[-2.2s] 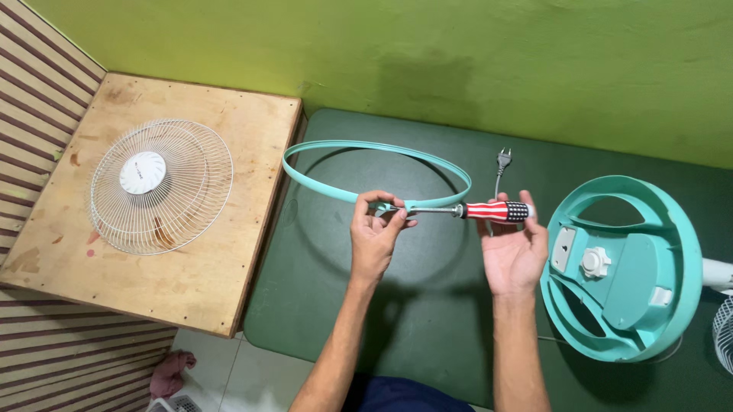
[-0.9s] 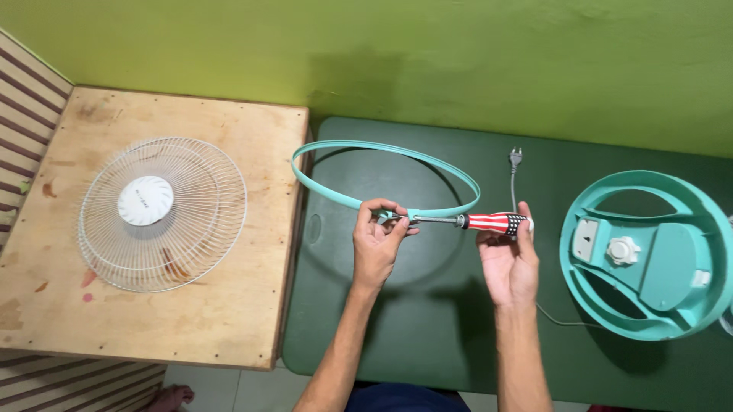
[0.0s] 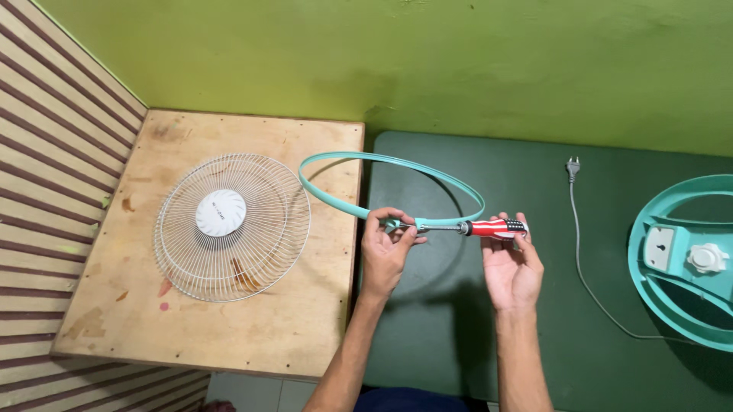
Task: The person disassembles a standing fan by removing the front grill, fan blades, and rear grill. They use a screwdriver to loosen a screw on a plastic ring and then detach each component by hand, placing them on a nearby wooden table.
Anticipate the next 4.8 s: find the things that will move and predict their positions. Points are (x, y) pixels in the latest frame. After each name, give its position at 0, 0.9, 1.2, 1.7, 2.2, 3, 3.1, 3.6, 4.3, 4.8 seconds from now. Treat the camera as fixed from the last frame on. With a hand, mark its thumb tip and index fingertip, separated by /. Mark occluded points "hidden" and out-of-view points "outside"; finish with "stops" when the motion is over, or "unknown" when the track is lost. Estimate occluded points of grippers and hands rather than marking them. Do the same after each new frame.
teal plastic ring: (392, 190) (397, 182) (404, 182) (425, 188) (467, 191) (491, 196) (492, 196) (497, 196) (502, 196) (494, 192)
flag-pattern screwdriver: (475, 228) (492, 225) (496, 222) (515, 226) (563, 231) (590, 234) (587, 234) (605, 227) (598, 234) (600, 227)
left hand: (414, 229)/(402, 211) (422, 225)/(409, 208) (427, 228)/(413, 208) (452, 228)/(437, 214) (497, 236)/(480, 221) (521, 237)/(502, 225) (521, 238)/(502, 225) (530, 240)/(513, 227) (537, 240)/(517, 225) (520, 236)/(505, 226)
right hand: (522, 233)/(522, 213) (549, 232)/(540, 211) (543, 230)/(542, 209) (565, 226)/(556, 211) (619, 220)/(602, 207) (649, 227)/(627, 208) (642, 229)/(625, 208) (660, 235)/(646, 210) (648, 238)/(636, 216) (656, 229)/(643, 212)

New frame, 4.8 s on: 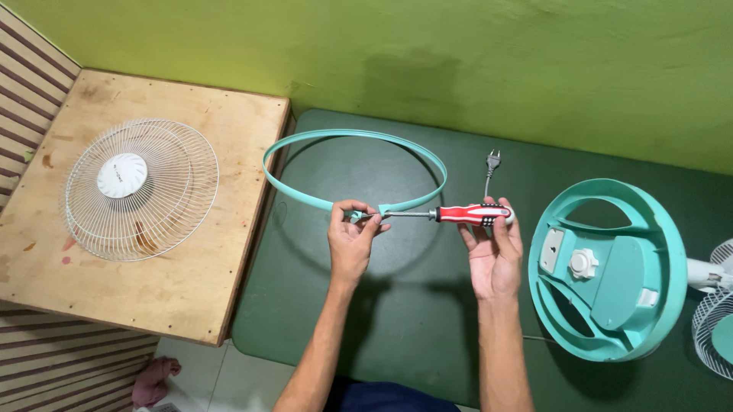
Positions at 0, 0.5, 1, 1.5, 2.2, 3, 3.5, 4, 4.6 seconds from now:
teal plastic ring: (355, 173) (317, 163) (297, 161) (292, 155) (288, 146) (285, 150) (275, 158) (257, 162) (232, 179)
flag-pattern screwdriver: (451, 214) (463, 228) (399, 237) (388, 245) (386, 248) (361, 230) stops
small metal screw: hidden hidden (295, 216) (298, 208) (292, 201) (296, 201) hidden hidden hidden
left hand: (378, 217)/(365, 207) (327, 205)/(324, 200) (295, 212)/(292, 207) (291, 207)/(292, 200) (286, 197)/(290, 191) (289, 199)/(291, 198) (279, 200)/(282, 203) (279, 207)/(277, 200) (198, 184)/(212, 181)
right hand: (504, 220)/(501, 202) (510, 232)/(501, 231) (427, 223)/(426, 224) (407, 223)/(409, 224) (399, 222)/(413, 232) (314, 203)/(311, 191) (284, 207)/(289, 192) (277, 212)/(279, 202) (301, 234)/(307, 228)

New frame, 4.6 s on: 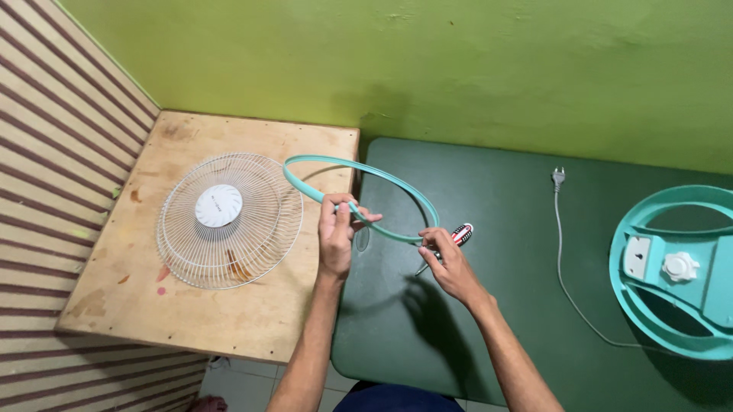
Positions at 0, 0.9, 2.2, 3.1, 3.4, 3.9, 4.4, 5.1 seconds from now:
teal plastic ring: (362, 199) (312, 201) (267, 221) (265, 226) (258, 225) (251, 225) (253, 214) (253, 214)
left hand: (343, 204)/(353, 200) (171, 248)/(193, 269) (146, 232)/(153, 218) (173, 250)/(168, 242) (175, 258)/(167, 250) (170, 259)/(160, 252) (224, 231)/(215, 215) (466, 308)/(471, 287)
right hand: (421, 249)/(424, 244) (416, 209)/(410, 209) (310, 240)/(313, 242) (328, 254)/(329, 254) (319, 256)/(323, 258) (320, 250)/(325, 257) (351, 254)/(345, 267) (563, 328)/(557, 318)

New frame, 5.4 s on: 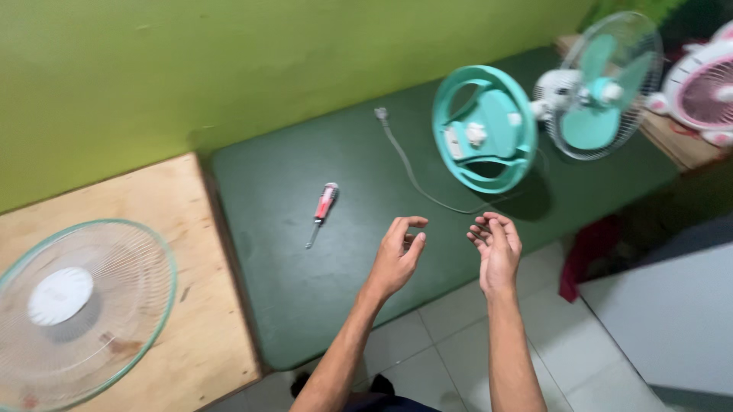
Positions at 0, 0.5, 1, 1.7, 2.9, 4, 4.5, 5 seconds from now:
white blade cap nut: (613, 92) (613, 92) (613, 92) (613, 92) (580, 90) (586, 97) (572, 103) (585, 88)
left hand: (422, 236)/(424, 222) (530, 227)/(532, 218) (625, 181)/(626, 175) (631, 115)/(644, 110) (613, 71)/(596, 68) (606, 73)/(589, 88) (604, 73)/(588, 86) (603, 70)/(585, 83)
right hand: (494, 221)/(488, 216) (620, 251)/(611, 246) (683, 211)/(670, 207) (687, 124)/(677, 127) (618, 69)/(627, 62) (620, 65)/(627, 66) (619, 70)/(615, 80) (634, 68)/(640, 54)

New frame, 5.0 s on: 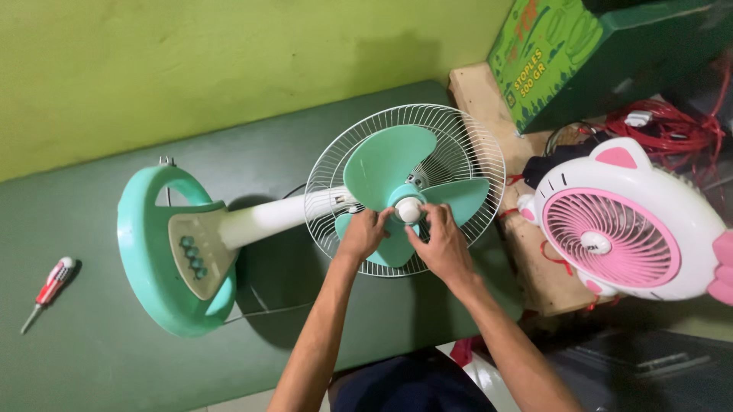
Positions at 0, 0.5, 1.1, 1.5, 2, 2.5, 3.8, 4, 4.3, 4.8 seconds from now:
left hand: (392, 209)/(386, 213) (394, 209)/(384, 224) (395, 212)/(380, 228) (394, 210)/(381, 228) (392, 211)/(381, 224) (392, 213)/(380, 230) (392, 211)/(385, 222) stops
right hand: (407, 227)/(423, 208) (426, 213)/(429, 208) (402, 222)/(418, 204) (405, 230)/(400, 208) (400, 221)/(419, 211) (398, 226)/(411, 206) (402, 218)/(426, 208) (400, 222)/(424, 209) (409, 217)/(428, 200) (402, 219)/(423, 208)

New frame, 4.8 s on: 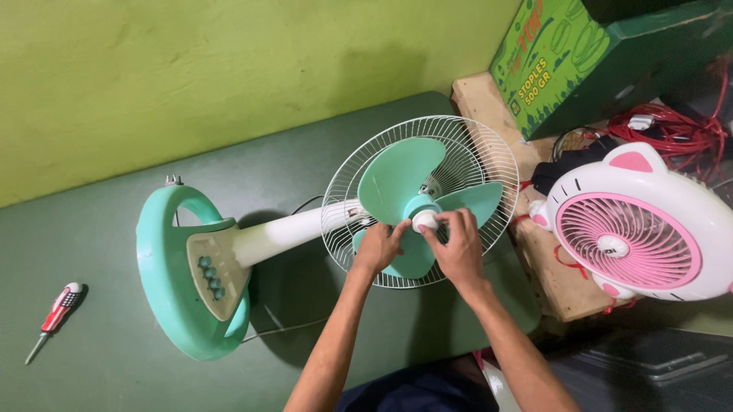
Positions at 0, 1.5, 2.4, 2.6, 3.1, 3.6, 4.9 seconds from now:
white blade cap nut: (425, 222) (428, 223) (429, 224) (429, 223) (426, 223) (424, 227) (240, 349)
left hand: (409, 223)/(399, 227) (411, 222)/(401, 230) (412, 221)/(402, 228) (411, 221)/(400, 231) (410, 221)/(399, 232) (407, 221)/(396, 234) (204, 372)/(211, 346)
right hand: (419, 229)/(439, 216) (421, 234)/(433, 214) (422, 227)/(438, 228) (438, 217)/(426, 238) (444, 218)/(433, 245) (417, 231)/(436, 221) (269, 333)/(243, 345)

